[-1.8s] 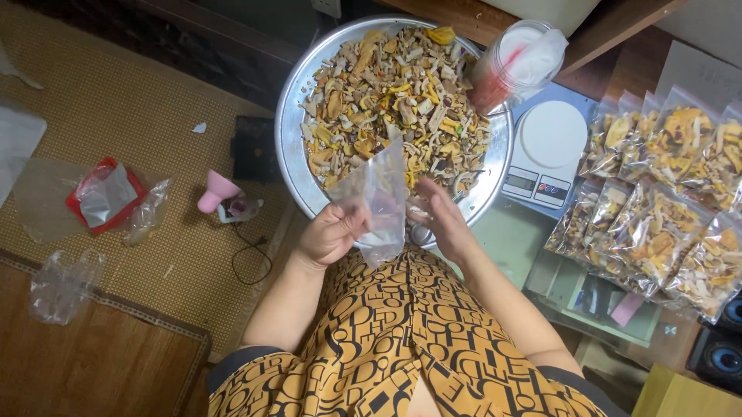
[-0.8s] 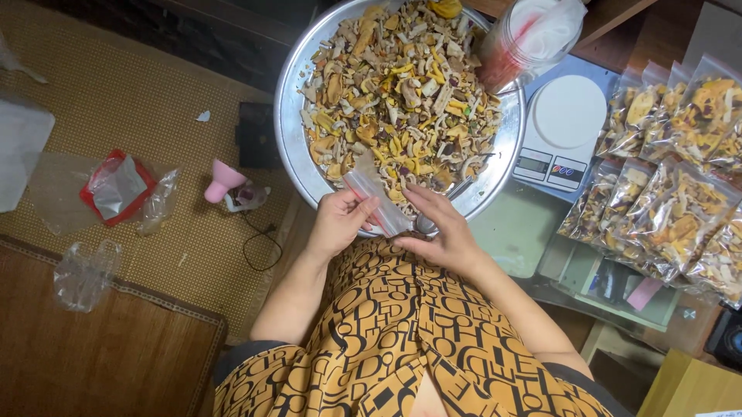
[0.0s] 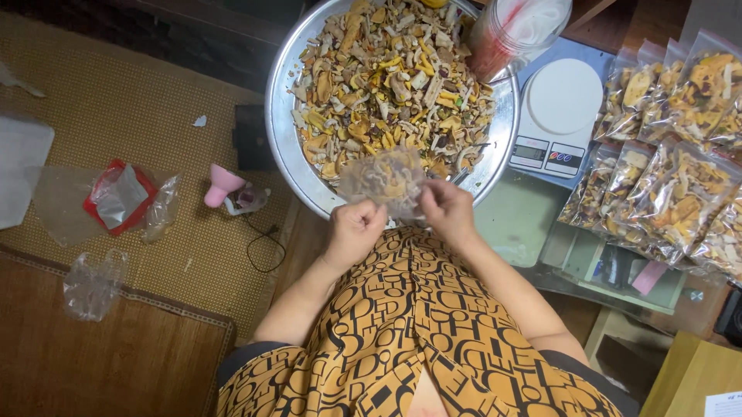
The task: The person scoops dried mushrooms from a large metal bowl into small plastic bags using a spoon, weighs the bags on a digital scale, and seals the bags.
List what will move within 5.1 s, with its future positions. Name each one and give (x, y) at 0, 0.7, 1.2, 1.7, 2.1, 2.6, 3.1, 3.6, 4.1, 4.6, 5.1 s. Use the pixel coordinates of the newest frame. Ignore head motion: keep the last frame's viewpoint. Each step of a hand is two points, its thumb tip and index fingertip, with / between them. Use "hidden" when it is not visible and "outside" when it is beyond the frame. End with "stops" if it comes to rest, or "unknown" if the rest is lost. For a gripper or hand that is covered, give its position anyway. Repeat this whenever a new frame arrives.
small clear zip bag: (385, 185) (384, 199) (381, 200) (347, 213) (357, 217) (350, 219) (364, 217) (382, 199) (390, 203) (354, 207) (371, 200)
metal spoon: (456, 182) (456, 182) (456, 182) (436, 197) (440, 196) (436, 209) (427, 185) (458, 178) (413, 188) (430, 198) (441, 177)
left hand: (384, 208)/(372, 232) (384, 206)/(372, 228) (371, 212)/(388, 202) (331, 201)/(340, 194) (341, 205)/(349, 199) (333, 207)/(342, 201) (348, 202)/(356, 195) (371, 183)/(379, 174) (374, 183)/(381, 169) (340, 188)/(343, 172) (356, 188)/(361, 174)
right hand: (419, 193)/(413, 187) (418, 187)/(415, 187) (405, 193)/(406, 186) (438, 185)/(455, 188) (445, 185)/(451, 183) (444, 198)/(439, 202) (441, 174)/(434, 173) (473, 159)/(461, 160) (426, 200)/(415, 189) (447, 186)/(439, 193) (459, 166)/(447, 165)

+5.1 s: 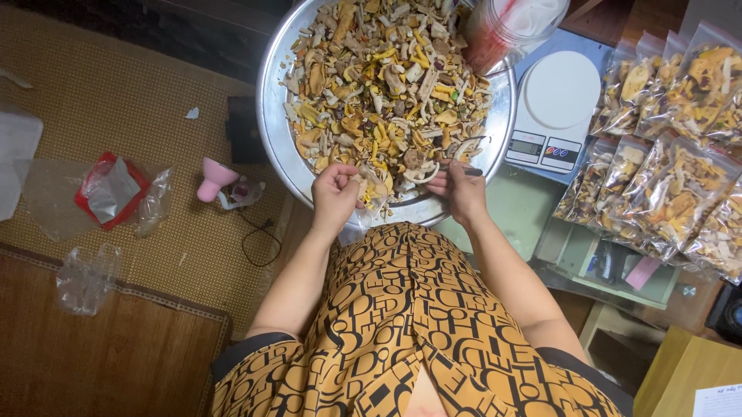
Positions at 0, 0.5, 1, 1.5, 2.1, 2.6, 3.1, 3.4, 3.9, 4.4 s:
small clear zip bag: (368, 197) (389, 192) (391, 202) (359, 194) (372, 191) (385, 191) (380, 188) (329, 185) (326, 189) (365, 182)
metal spoon: (438, 174) (453, 168) (404, 184) (477, 181) (449, 166) (461, 168) (430, 173) (421, 206) (398, 197) (432, 163)
left hand: (352, 186)/(357, 171) (376, 175)/(383, 160) (382, 183)/(389, 169) (337, 187)/(344, 166) (353, 182)/(360, 167) (380, 174)/(387, 161) (360, 175)/(368, 158) (305, 178)/(306, 157) (304, 184)/(304, 164) (345, 174)/(349, 157)
right hand: (456, 162)/(444, 161) (464, 154)/(453, 157) (408, 184)/(409, 183) (484, 173)/(481, 186) (467, 150)/(456, 151) (469, 152)/(457, 154) (444, 176)/(437, 173) (432, 193)/(425, 200) (421, 181)/(415, 186) (451, 150)/(442, 152)

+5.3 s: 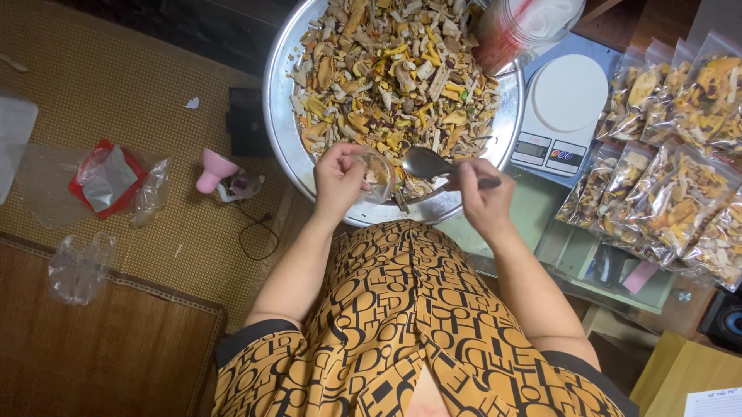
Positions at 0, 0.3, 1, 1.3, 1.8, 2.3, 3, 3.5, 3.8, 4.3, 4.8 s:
small clear zip bag: (374, 178) (364, 180) (366, 180) (368, 179) (386, 183) (364, 180) (367, 181) (374, 179) (381, 182) (372, 183) (353, 190)
metal spoon: (446, 169) (422, 209) (443, 167) (448, 152) (440, 171) (466, 184) (476, 158) (476, 152) (440, 169) (428, 172) (450, 184)
left hand: (356, 167)/(361, 150) (343, 170)/(348, 152) (346, 175)/(349, 156) (348, 174)/(353, 156) (369, 171)/(376, 156) (343, 173)/(346, 155) (347, 176)/(351, 158) (357, 174)/(361, 156) (364, 174)/(370, 157) (354, 178)/(357, 159) (330, 188)/(332, 166)
right hand: (458, 163)/(449, 164) (435, 194)/(431, 202) (461, 156)/(454, 159) (465, 139)/(455, 139) (445, 158)/(438, 159) (482, 175)/(474, 182) (494, 150)/(489, 150) (492, 142)/(484, 143) (445, 155)/(438, 158) (439, 180)/(434, 176) (467, 173)/(458, 183)

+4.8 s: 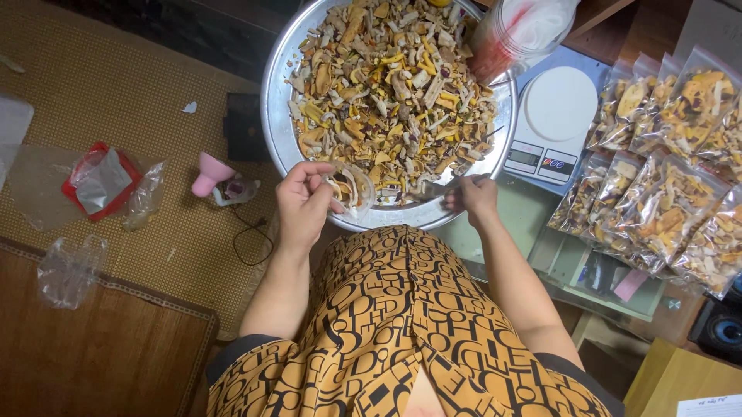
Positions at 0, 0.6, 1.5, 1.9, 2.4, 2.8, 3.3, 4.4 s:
small clear zip bag: (350, 191) (375, 192) (346, 194) (344, 195) (433, 206) (563, 121) (548, 123) (558, 115)
metal spoon: (446, 189) (467, 160) (453, 182) (423, 197) (417, 196) stops
left hand: (328, 189)/(330, 168) (355, 188)/(361, 169) (322, 176)/(323, 153) (324, 174)/(328, 144) (442, 208)/(453, 180) (389, 190)/(391, 173) (384, 194)/(384, 179) (385, 201)/(385, 188)
right hand: (464, 178)/(454, 188) (483, 151)/(477, 154) (468, 179)/(459, 179) (456, 195)/(468, 187) (455, 202)/(445, 188) (594, 154)/(603, 139) (545, 169)/(558, 158) (565, 153)/(559, 154)

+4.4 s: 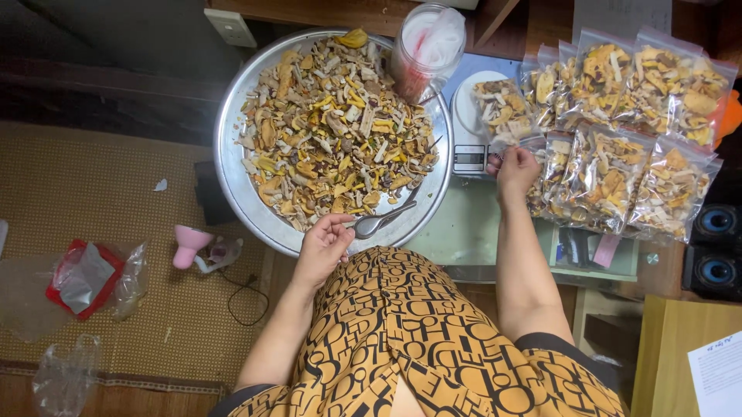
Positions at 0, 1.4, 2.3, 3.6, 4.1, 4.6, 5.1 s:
small clear zip bag: (503, 112) (381, 226) (386, 219) (498, 118) (497, 113) (396, 229) (386, 238)
left hand: (354, 231)/(352, 219) (362, 202)/(358, 206) (356, 196)/(371, 194) (332, 213)/(341, 208) (339, 217)/(347, 212) (382, 230)/(374, 185) (373, 223)/(383, 214)
right hand: (515, 146)/(510, 148) (380, 204)/(382, 204) (398, 216)/(395, 191) (529, 168)/(511, 171) (498, 140)/(503, 140) (432, 205)/(425, 205) (409, 225)/(412, 217)

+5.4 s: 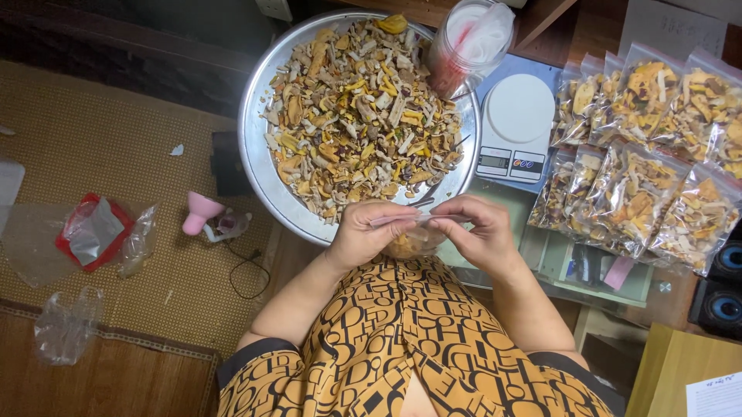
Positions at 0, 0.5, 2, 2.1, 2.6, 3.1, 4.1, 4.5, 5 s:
small clear zip bag: (412, 234) (421, 241) (391, 195) (394, 195) (395, 195) (395, 205) (398, 206) (398, 203) (397, 199)
left hand: (407, 224)/(414, 212) (416, 237)/(420, 226) (398, 210)/(389, 191) (397, 208)/(390, 190) (394, 194)/(389, 186) (391, 194)/(391, 194) (396, 200)/(391, 189) (397, 198)/(387, 186) (387, 191)/(382, 184)
right hand: (428, 222)/(433, 214) (433, 229)/(433, 220) (401, 217)/(408, 193) (395, 214)/(417, 203) (409, 218)/(410, 197) (410, 226)/(416, 204) (414, 196)/(422, 200) (404, 199)/(415, 201) (404, 201)/(412, 202)

